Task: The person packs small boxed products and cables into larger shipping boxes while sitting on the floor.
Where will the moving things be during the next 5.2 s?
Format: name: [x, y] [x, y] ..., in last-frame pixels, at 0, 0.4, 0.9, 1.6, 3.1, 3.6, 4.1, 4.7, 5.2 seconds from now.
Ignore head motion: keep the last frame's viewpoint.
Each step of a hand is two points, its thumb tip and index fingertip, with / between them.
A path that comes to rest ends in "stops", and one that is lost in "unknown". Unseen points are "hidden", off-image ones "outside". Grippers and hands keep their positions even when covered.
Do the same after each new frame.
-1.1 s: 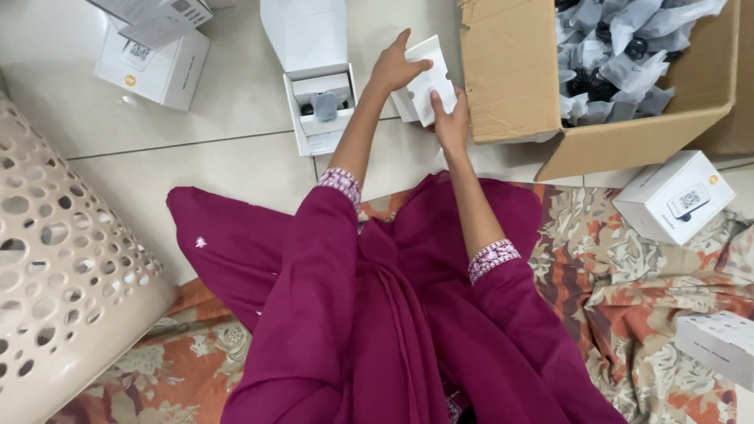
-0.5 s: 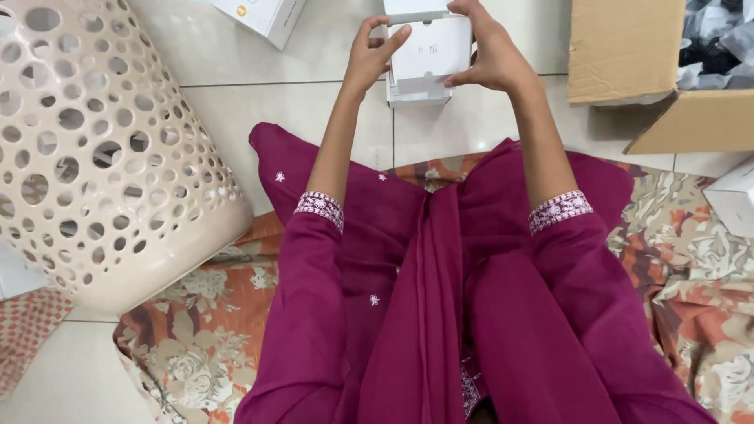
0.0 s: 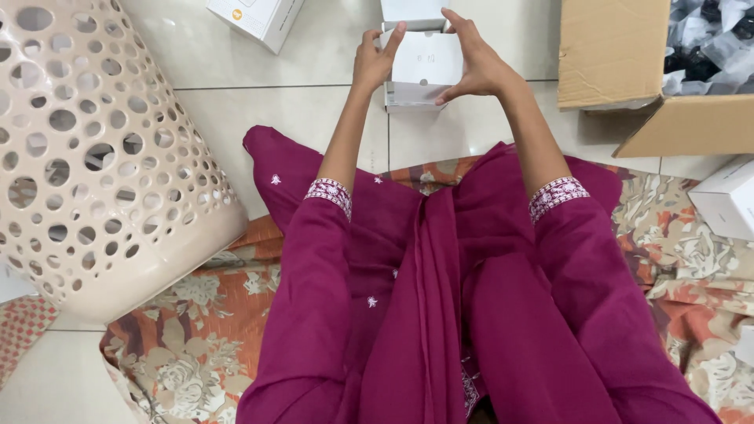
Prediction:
white cardboard insert: [425, 61] [425, 65] [424, 72] [423, 80] [419, 75] [418, 68] [422, 73] [414, 108] hidden
white product box with hinged lid: [416, 73] [416, 73] [416, 73] [423, 76] [423, 76] [422, 72] [420, 76] [417, 104] [416, 94]
left hand: [405, 28]/[383, 32] [407, 30]/[390, 41] [395, 99]/[396, 29] [393, 103]/[396, 39] [410, 114]/[388, 45] [413, 117]/[386, 62] [414, 117]/[388, 55] [382, 85]/[386, 83] [388, 86]/[384, 83]
right hand: [439, 101]/[445, 11] [454, 94]/[442, 25] [458, 101]/[439, 38] [455, 111]/[450, 37] [433, 107]/[429, 69] [425, 88]/[430, 79] outside [446, 101]/[455, 103] [430, 95]/[458, 70]

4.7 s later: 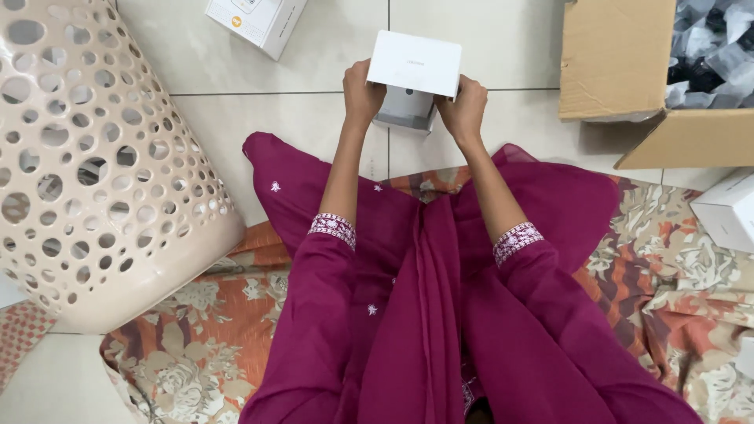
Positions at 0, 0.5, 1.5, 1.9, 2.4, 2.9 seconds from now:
white product box with hinged lid: [410, 90] [408, 82] [419, 63] [422, 29] [420, 43] [419, 40]
left hand: [375, 76]/[379, 75] [382, 78]/[378, 75] [389, 76]/[381, 64] outside/[393, 31] [387, 17]/[386, 32] [396, 38]/[367, 12]
right hand: [439, 91]/[448, 93] [423, 87]/[450, 61] [459, 70]/[449, 57] outside/[457, 3] [463, 3]/[461, 16] [431, 42]/outside

